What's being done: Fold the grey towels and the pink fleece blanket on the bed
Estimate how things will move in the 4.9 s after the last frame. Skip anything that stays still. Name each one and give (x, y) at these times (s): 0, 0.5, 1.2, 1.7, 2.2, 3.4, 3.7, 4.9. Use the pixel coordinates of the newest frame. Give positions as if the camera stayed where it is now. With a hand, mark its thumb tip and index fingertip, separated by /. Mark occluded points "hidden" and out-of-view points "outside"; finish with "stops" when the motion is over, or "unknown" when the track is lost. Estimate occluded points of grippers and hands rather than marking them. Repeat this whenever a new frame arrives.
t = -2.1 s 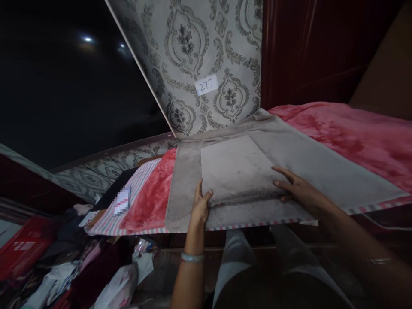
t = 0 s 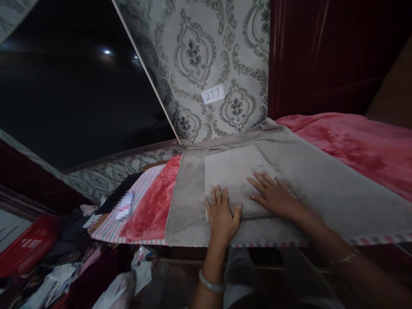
left hand: (236, 206)/(225, 189) (243, 202)/(236, 182) (252, 225)/(256, 210) unknown
right hand: (250, 192)/(246, 176) (250, 195)/(248, 180) (239, 192)/(228, 184) (229, 162)/(225, 157) (227, 161)/(223, 157) (211, 165)/(208, 162) (213, 164)/(210, 160) (239, 154)/(237, 151)

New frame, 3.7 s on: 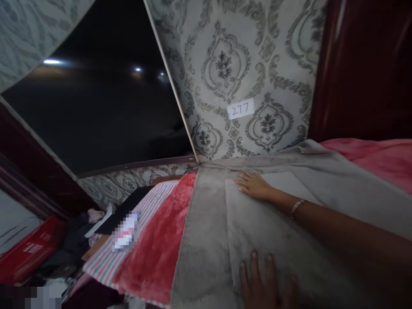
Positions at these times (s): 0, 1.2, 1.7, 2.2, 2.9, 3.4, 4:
right hand: (238, 190)/(233, 182) (272, 180)/(266, 174) (271, 184)/(266, 173) (254, 253)/(237, 232) (228, 198)/(223, 190) (228, 193)/(223, 184) (282, 234)/(266, 214)

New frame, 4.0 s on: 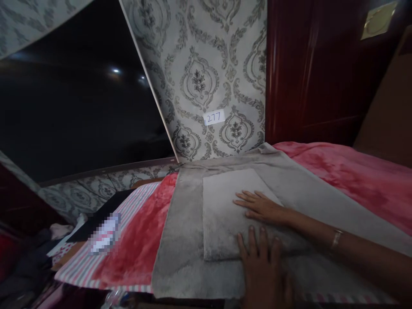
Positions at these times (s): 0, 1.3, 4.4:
left hand: (282, 271)/(275, 241) (284, 258)/(277, 245) (209, 210)/(211, 207)
right hand: (243, 215)/(233, 203) (233, 180)/(229, 173) (287, 209)/(281, 205)

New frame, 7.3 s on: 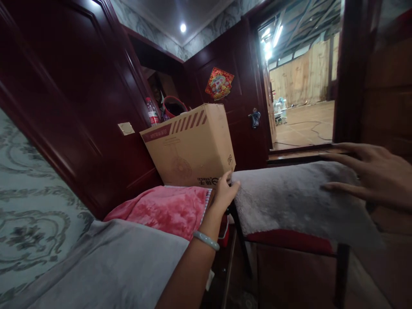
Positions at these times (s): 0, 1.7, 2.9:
left hand: (239, 182)/(233, 170) outside outside

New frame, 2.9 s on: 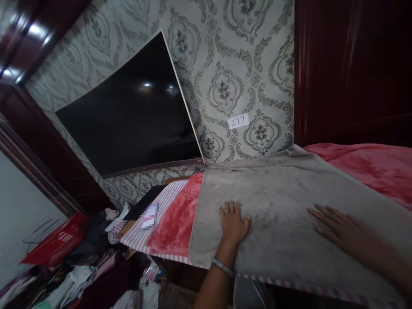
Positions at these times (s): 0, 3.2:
large grey towel: (274, 210) (266, 207)
left hand: (250, 218)/(239, 204) (198, 194)/(192, 189)
right hand: (314, 230)/(305, 212) (351, 192)/(347, 187)

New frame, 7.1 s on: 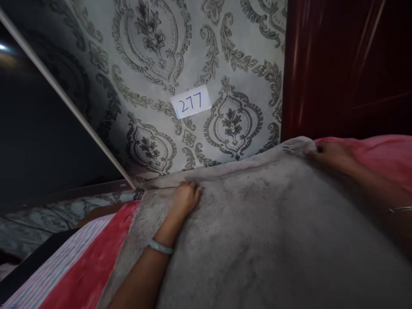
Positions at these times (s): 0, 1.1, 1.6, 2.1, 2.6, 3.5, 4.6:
large grey towel: (248, 236) hidden (251, 245) stops
left hand: (197, 190)/(196, 188) (239, 215)/(237, 191) (239, 213)/(233, 190) (234, 208)/(226, 189) (210, 232)/(207, 211) (175, 304)/(178, 264) outside/(164, 301)

